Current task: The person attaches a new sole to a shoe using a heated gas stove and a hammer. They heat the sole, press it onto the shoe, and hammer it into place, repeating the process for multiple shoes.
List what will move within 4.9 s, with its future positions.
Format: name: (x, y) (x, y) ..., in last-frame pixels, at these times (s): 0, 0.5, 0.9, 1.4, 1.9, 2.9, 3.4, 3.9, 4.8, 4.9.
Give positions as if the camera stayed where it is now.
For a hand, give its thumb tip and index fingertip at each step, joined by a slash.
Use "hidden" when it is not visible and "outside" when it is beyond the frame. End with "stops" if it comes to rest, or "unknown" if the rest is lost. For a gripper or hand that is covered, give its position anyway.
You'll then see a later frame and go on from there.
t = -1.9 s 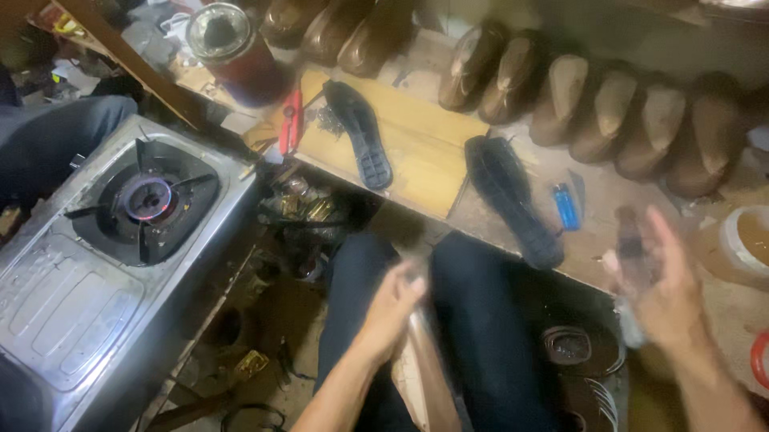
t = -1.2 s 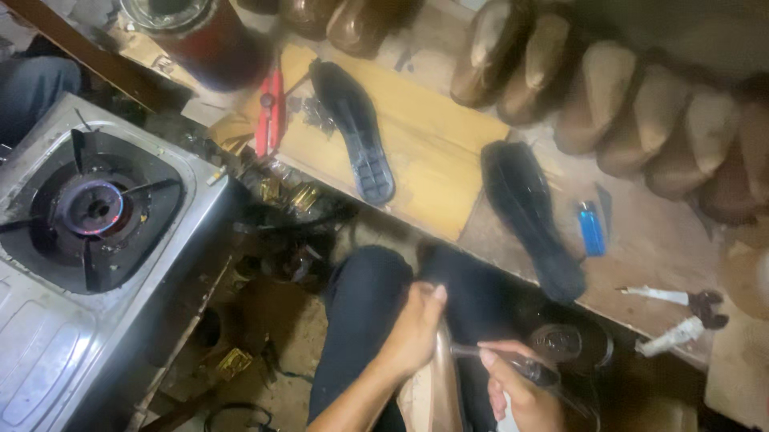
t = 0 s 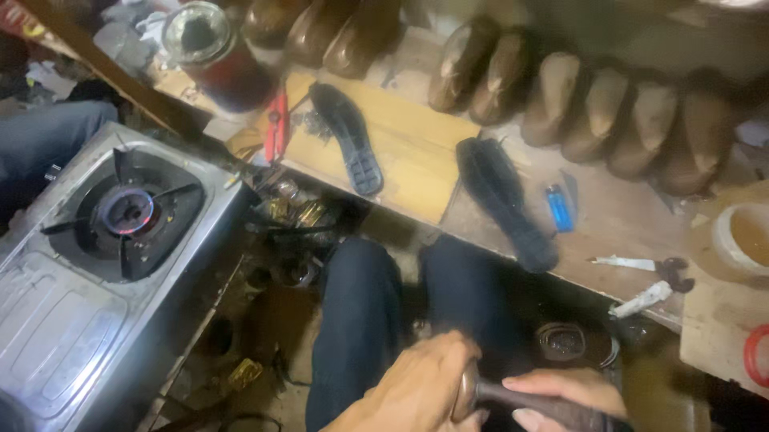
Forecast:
hammer with white-wrapped handle: (547, 410) (572, 411) (578, 431) outside (514, 401) (517, 362) (507, 324) (512, 377) (517, 333) (524, 345)
bronze shoe on a last: (457, 396) (430, 421) (477, 420) (422, 331) (417, 314) (426, 352) (419, 334) (420, 348) (400, 316) (400, 336)
left hand: (483, 419)/(477, 358) (491, 424)/(511, 371) outside/(504, 404) (407, 337)/(451, 347) (410, 337)/(449, 343) (420, 297)/(425, 284) (427, 293)/(427, 283) (428, 306)/(424, 295) (413, 327)/(409, 289) (415, 356)/(408, 311)
right hand: (536, 421)/(525, 392) (559, 416)/(539, 399) (547, 410)/(532, 366) outside/(486, 407) (471, 394)/(473, 371) (506, 343)/(491, 337) (471, 320)/(466, 316) (484, 376)/(480, 360) (501, 331)/(478, 311) (510, 348)/(483, 324)

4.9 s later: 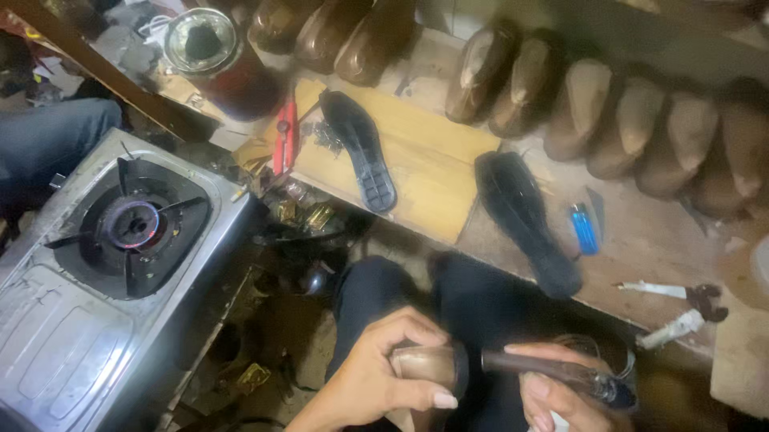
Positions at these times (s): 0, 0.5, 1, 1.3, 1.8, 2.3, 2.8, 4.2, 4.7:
hammer with white-wrapped handle: (555, 384) outside outside outside (545, 429) (526, 420) outside (493, 372) outside
bronze shoe on a last: (425, 378) outside outside (459, 424) (429, 366) (429, 352) (423, 361) (430, 322) (449, 311)
left hand: (443, 402)/(434, 350) outside outside (382, 419)/(405, 420) (418, 374)/(432, 357) (425, 359)/(431, 340) (417, 376)/(431, 348) (398, 339)/(393, 307) (414, 332)/(412, 295)
right hand: (540, 388)/(510, 356) outside outside/(495, 408) outside/(508, 422) (522, 406)/(505, 383) (493, 414)/(485, 396) outside/(509, 424) (481, 386)/(477, 343) (517, 396)/(520, 343)

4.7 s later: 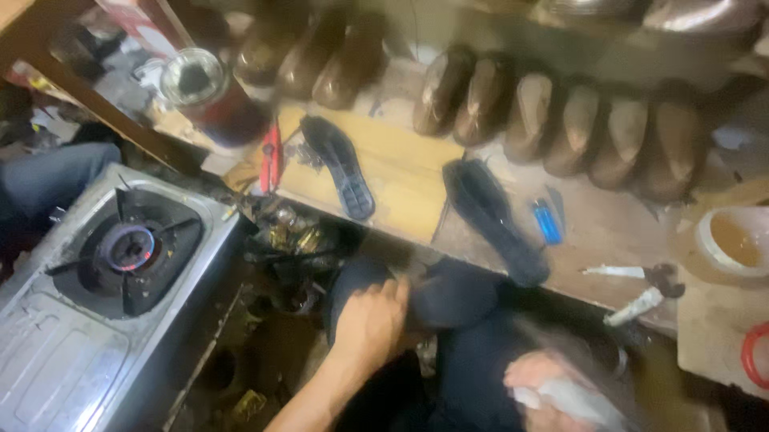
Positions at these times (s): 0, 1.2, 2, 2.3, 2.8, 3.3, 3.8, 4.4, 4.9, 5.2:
hammer with white-wrapped handle: (574, 394) (539, 344) (532, 343) (628, 265) (606, 257) (613, 265) (613, 265) (613, 265) (613, 265) (609, 259)
bronze shoe on a last: (435, 300) (443, 306) (444, 306) (433, 301) (415, 311) (412, 344) (445, 389) outside (441, 395) (437, 377)
left hand: (403, 323)/(399, 288) (410, 347)/(405, 284) (411, 343)/(406, 279) (388, 334)/(387, 276) (382, 322)/(366, 291) (414, 364)/(386, 297) (449, 419)/(445, 350) outside/(457, 404) (449, 409)/(445, 340) (434, 357)/(460, 331)
right hand: (498, 365)/(498, 317) (528, 342)/(512, 338) (527, 370)/(537, 356) (623, 294)/(640, 263) (603, 285)/(615, 257) (519, 358)/(519, 330) (452, 423)/(450, 363) outside/(456, 407) (498, 358)/(499, 322) (583, 256)/(588, 225)

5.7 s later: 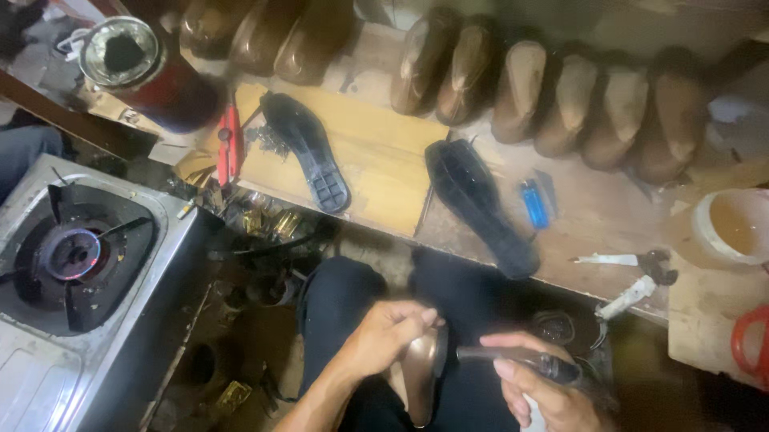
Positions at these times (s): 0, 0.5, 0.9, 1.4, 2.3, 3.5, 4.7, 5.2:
hammer with white-wrapped handle: (531, 386) (501, 357) (533, 359) (608, 229) stops
bronze shoe on a last: (419, 366) (413, 348) (416, 357) (379, 317) (432, 322) (375, 142) (373, 31) (373, 31)
bronze shoe on a last: (316, 43) (316, 43) (316, 43) (316, 43) (316, 43) (316, 43) (297, 25) (313, 25)
left hand: (430, 316)/(438, 326) (425, 295)/(430, 309) (425, 306)/(432, 311) (330, 278)/(329, 251) (398, 374)/(383, 279) (361, 282)/(349, 262) (332, 265)/(322, 273) (330, 263)/(322, 267)
right hand: (508, 370)/(493, 346) (466, 350)/(463, 337) (500, 340)/(491, 315) (596, 227)/(587, 195) (455, 316)/(452, 276) (384, 183)/(408, 108) (287, 49)/outside (295, 29)/outside

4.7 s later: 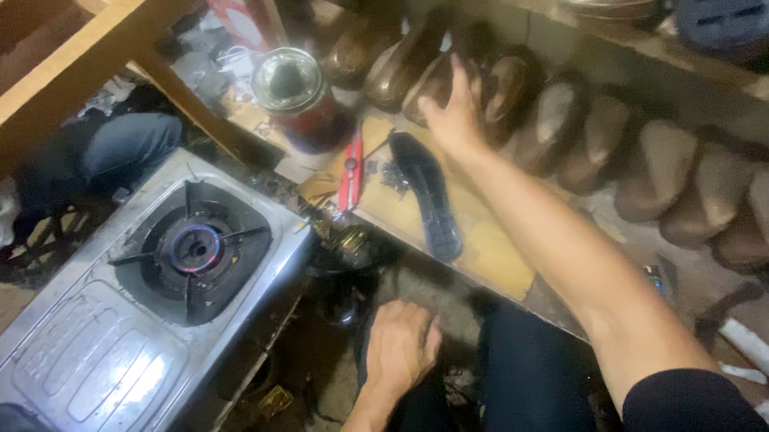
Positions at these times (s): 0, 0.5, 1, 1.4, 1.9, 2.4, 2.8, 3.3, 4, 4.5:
bronze shoe on a last: (437, 82) (448, 81) (452, 287) (405, 328) (187, 167) (138, 271) (250, 332) (483, 421) (462, 386) (462, 386)
black rubber sole: (604, 293) (604, 293) (604, 293) (604, 293) (604, 293) (604, 293) (604, 293) (600, 286) (466, 352) (275, 259)
left hand: (436, 324)/(424, 330) (432, 320)/(422, 322) (418, 344)/(399, 291) (405, 367)/(398, 353) (192, 208)/(162, 203) (118, 282)/(91, 284) (220, 392)/(212, 377) (481, 429)/(490, 384) (450, 345)/(452, 309) (266, 312)/(269, 280)
right hand: (422, 102)/(459, 51) (432, 84)/(479, 45) (525, 331)/(486, 272) (483, 427)/(480, 372) (496, 422)/(488, 399) (490, 417)/(479, 398) (515, 423)/(501, 404) (596, 319)/(606, 288) (499, 355)/(489, 318) (317, 269)/(321, 258)

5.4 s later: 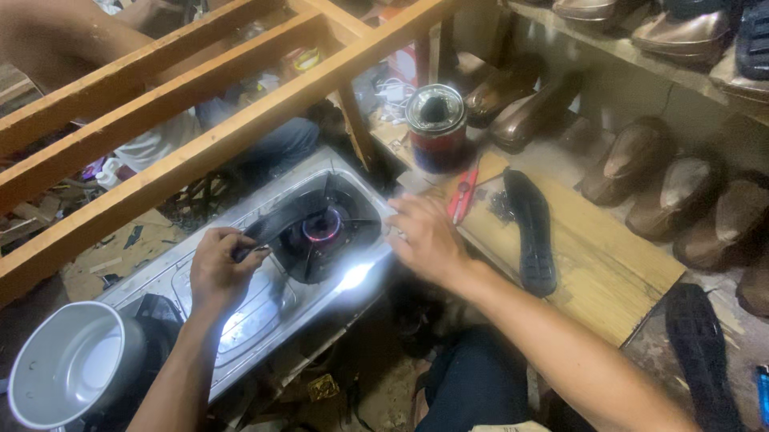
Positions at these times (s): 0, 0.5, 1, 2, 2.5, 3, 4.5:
bronze shoe on a last: (511, 427) (511, 427) outside outside outside outside outside
black rubber sole: (315, 210) (331, 225) (600, 375) outside outside outside outside
left hand: (266, 254)/(254, 247) (316, 264)/(315, 230) outside outside outside outside outside
right hand: (389, 238)/(389, 222) (357, 248)/(356, 221) (597, 373)/(586, 337) outside outside outside outside

